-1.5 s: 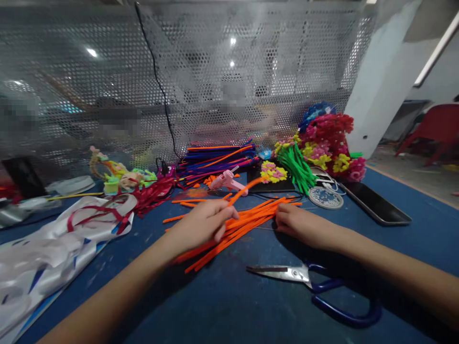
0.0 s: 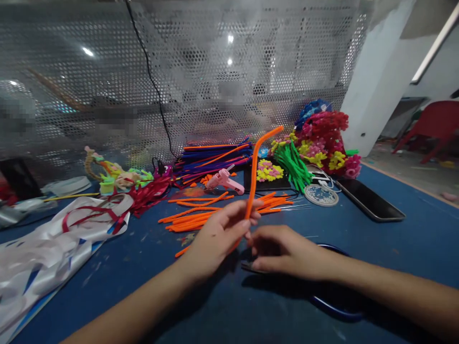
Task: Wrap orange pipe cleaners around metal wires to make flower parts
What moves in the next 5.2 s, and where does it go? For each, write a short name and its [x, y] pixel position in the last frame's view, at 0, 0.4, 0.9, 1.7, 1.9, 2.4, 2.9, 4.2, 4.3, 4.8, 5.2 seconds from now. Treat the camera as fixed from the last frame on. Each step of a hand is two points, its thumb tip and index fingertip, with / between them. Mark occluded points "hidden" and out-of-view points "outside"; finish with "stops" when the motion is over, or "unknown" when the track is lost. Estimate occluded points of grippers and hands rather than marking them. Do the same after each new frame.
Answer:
orange pipe cleaner with a bent tip: [252, 194] [273, 227] [301, 236] [292, 222] [293, 229] [311, 227] [310, 231] [282, 232] [289, 233] [294, 223] [307, 241]
left hand: [249, 216]/[254, 198] [259, 237]/[266, 236] [235, 228]/[233, 236] [261, 232]/[254, 231] [256, 230]/[252, 226] [254, 230]/[258, 227] [256, 229]/[257, 234] [255, 228]/[254, 234] [255, 228]/[254, 234] [256, 237]/[268, 233] [262, 248]/[259, 247]
right hand: [258, 253]/[255, 244] [250, 263]/[249, 274] [253, 260]/[254, 256] [261, 229]/[252, 226] [261, 232]/[255, 235] [263, 225]/[260, 226] [260, 232]/[260, 229] [259, 238]/[255, 232] [259, 237]/[256, 232] [263, 226]/[264, 233] [259, 238]/[260, 245]

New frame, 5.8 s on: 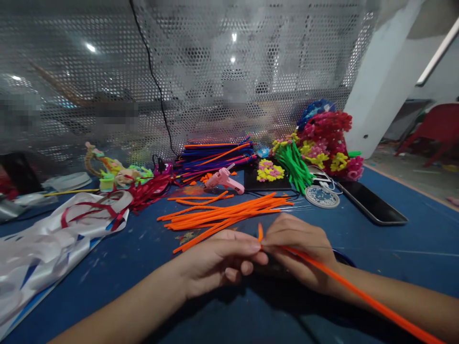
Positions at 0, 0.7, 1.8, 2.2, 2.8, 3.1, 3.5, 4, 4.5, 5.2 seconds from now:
orange pipe cleaner with a bent tip: [326, 270] [283, 228] [259, 236] [259, 242] [263, 240] [260, 243] [260, 247] [261, 243] [261, 243] [262, 249]
thin metal wire: [351, 248] [275, 217] hidden hidden [325, 225] [332, 221] [330, 223] [330, 222] [329, 221] [333, 227]
left hand: [263, 250]/[265, 255] [251, 231]/[253, 235] [253, 238]/[260, 244] [254, 246]/[252, 250] [255, 248]/[260, 246] [257, 230]/[255, 254] [251, 250]/[248, 260] [256, 247]/[256, 249] [251, 222]/[251, 252] [263, 253]/[259, 261]
right hand: [271, 251]/[260, 254] [254, 245]/[262, 259] [269, 237]/[264, 243] [268, 249]/[264, 252] [273, 242]/[265, 248] [274, 245]/[265, 250] [271, 254]/[266, 256] [273, 246]/[268, 251] [270, 243]/[268, 250] [273, 258]/[270, 260]

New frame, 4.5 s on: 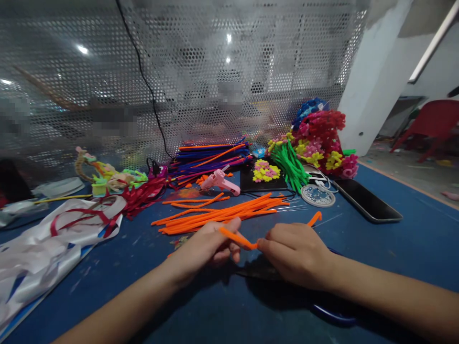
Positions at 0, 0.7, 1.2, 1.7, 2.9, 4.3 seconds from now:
orange pipe cleaner with a bent tip: [255, 247] [257, 253] [259, 239] [258, 245] [314, 230] [321, 233]
left hand: [245, 225]/[246, 256] [257, 257]/[254, 265] [250, 240]/[255, 246] [248, 249]/[248, 252] [255, 237]/[249, 249] [258, 254]/[255, 263]
right hand: [265, 247]/[264, 253] [268, 262]/[265, 263] [270, 239]/[267, 248] [270, 249]/[266, 253] [262, 246]/[259, 247] [268, 267]/[263, 260]

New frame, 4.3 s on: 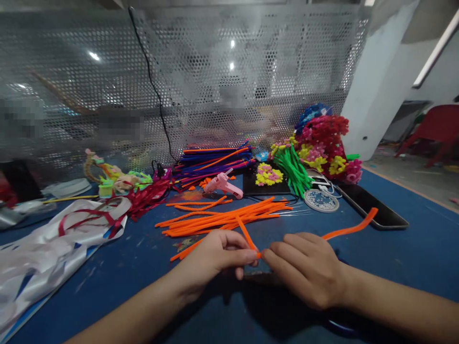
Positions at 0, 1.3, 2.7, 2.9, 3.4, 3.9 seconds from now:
orange pipe cleaner with a bent tip: [325, 237] [325, 233] [308, 233] [291, 212] [285, 207] [284, 210]
thin metal wire: hidden [333, 231] [321, 228] hidden hidden hidden
left hand: [261, 257]/[258, 266] [253, 253]/[254, 252] [254, 239]/[249, 243] [249, 237]/[247, 239] [251, 220]/[247, 223] [248, 220]/[251, 228]
right hand: [271, 270]/[266, 263] [269, 250]/[266, 253] [262, 239]/[259, 242] [254, 235]/[255, 238] [251, 220]/[250, 226] [254, 226]/[252, 230]

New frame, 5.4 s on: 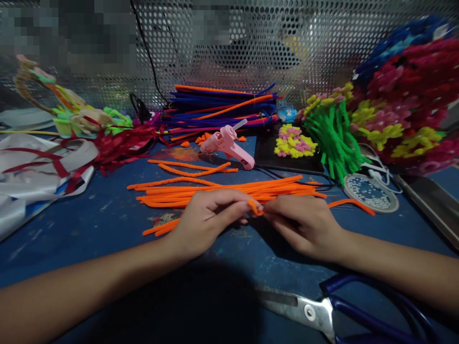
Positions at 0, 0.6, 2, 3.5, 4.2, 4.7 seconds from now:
orange pipe cleaner with a bent tip: [331, 205] [336, 203] [338, 205] [340, 206] [333, 205] [333, 203]
left hand: [253, 207]/[259, 212] [262, 219]/[255, 222] [259, 215]/[255, 203] [252, 210]/[252, 187] [251, 211]/[257, 214] [257, 218]/[254, 206]
right hand: [272, 217]/[263, 222] [273, 220]/[266, 223] [272, 213]/[267, 218] [272, 205]/[268, 210] [266, 219]/[262, 215] [268, 219]/[262, 219]

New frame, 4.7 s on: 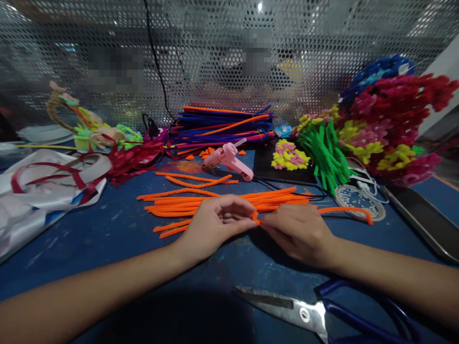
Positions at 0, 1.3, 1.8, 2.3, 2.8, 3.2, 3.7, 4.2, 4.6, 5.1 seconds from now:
orange pipe cleaner with a bent tip: [321, 211] [333, 212] [324, 207] [325, 205] [330, 210] [333, 214] [321, 208] [337, 212] [331, 212] [323, 213]
left hand: [257, 225]/[254, 215] [256, 221]/[254, 217] [250, 224]/[246, 213] [252, 223]/[245, 212] [255, 233]/[249, 219] [256, 234]/[253, 223] [247, 235]/[247, 238] [256, 223]/[244, 218] [251, 233]/[248, 230] [246, 230]/[255, 236]
right hand: [266, 227]/[261, 227] [271, 232]/[264, 228] [270, 229]/[263, 229] [270, 223]/[265, 226] [270, 239]/[264, 231] [270, 243]/[262, 233] [267, 228]/[261, 230] [272, 238]/[265, 231] [269, 237]/[263, 231] [265, 222]/[261, 226]

